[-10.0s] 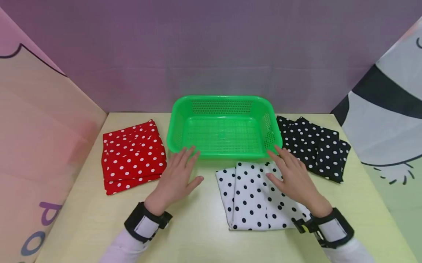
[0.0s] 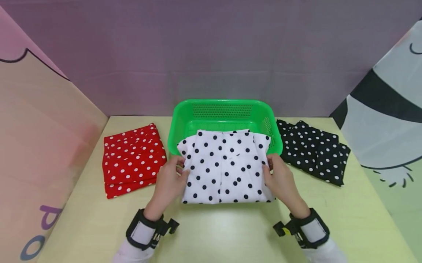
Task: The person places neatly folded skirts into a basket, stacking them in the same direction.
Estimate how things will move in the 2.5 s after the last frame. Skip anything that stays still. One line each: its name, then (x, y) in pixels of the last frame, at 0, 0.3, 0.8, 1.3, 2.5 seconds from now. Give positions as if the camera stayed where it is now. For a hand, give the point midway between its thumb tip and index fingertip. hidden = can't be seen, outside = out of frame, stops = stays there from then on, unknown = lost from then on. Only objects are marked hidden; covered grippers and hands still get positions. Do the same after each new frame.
folded white skirt with black polka dots: (226, 167) (226, 157) (227, 144) (225, 133) (222, 129)
left hand: (189, 165) (190, 154) (190, 140) (190, 128) (190, 127)
right hand: (266, 163) (265, 152) (264, 138) (261, 127) (254, 121)

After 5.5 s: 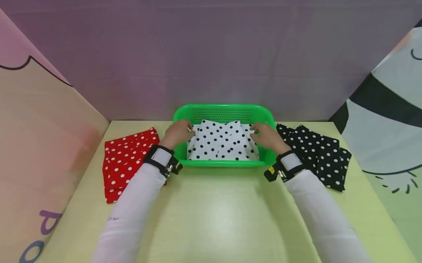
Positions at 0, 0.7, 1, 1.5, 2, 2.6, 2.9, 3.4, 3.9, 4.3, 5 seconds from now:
folded red skirt with white polka dots: (133, 164) (133, 164) (133, 164) (133, 164) (133, 164) (134, 164) (134, 164) (135, 167) (135, 172) (135, 176) (133, 182)
left hand: (195, 131) (188, 146) (184, 157) (178, 174) (159, 173) (135, 168) (135, 169) (137, 174) (139, 179) (140, 180) (140, 187)
right hand: (251, 132) (254, 146) (254, 158) (255, 177) (253, 183) (250, 186) (250, 187) (249, 189) (248, 190) (247, 192) (241, 197)

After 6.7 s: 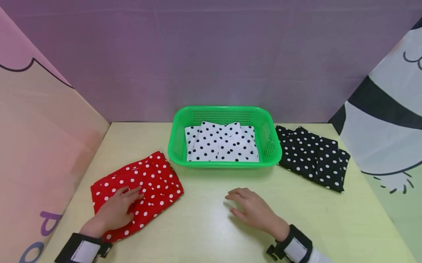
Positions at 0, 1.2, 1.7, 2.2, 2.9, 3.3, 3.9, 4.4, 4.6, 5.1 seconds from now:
folded red skirt with white polka dots: (137, 195) (152, 210) (163, 212) (172, 210) (186, 210) (194, 210) (206, 208) (218, 208) (222, 207) (225, 207)
left hand: (141, 209) (154, 227) (167, 227) (175, 226) (168, 220) (170, 220) (183, 218) (195, 217) (199, 216) (203, 215)
right hand: (229, 204) (204, 212) (197, 219) (203, 218) (217, 219) (225, 219) (235, 216) (247, 216) (251, 215) (253, 214)

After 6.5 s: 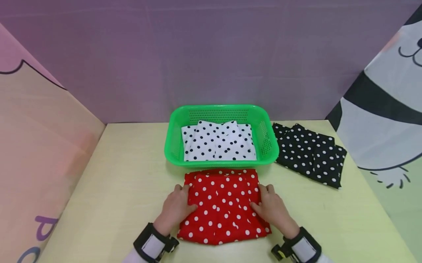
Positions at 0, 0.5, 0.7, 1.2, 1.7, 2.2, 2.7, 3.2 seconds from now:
folded red skirt with white polka dots: (223, 206) (222, 206) (222, 207) (222, 209) (222, 210) (223, 204) (222, 195) (222, 196)
right hand: (256, 195) (253, 197) (252, 198) (249, 202) (253, 202) (257, 199) (255, 190) (257, 190)

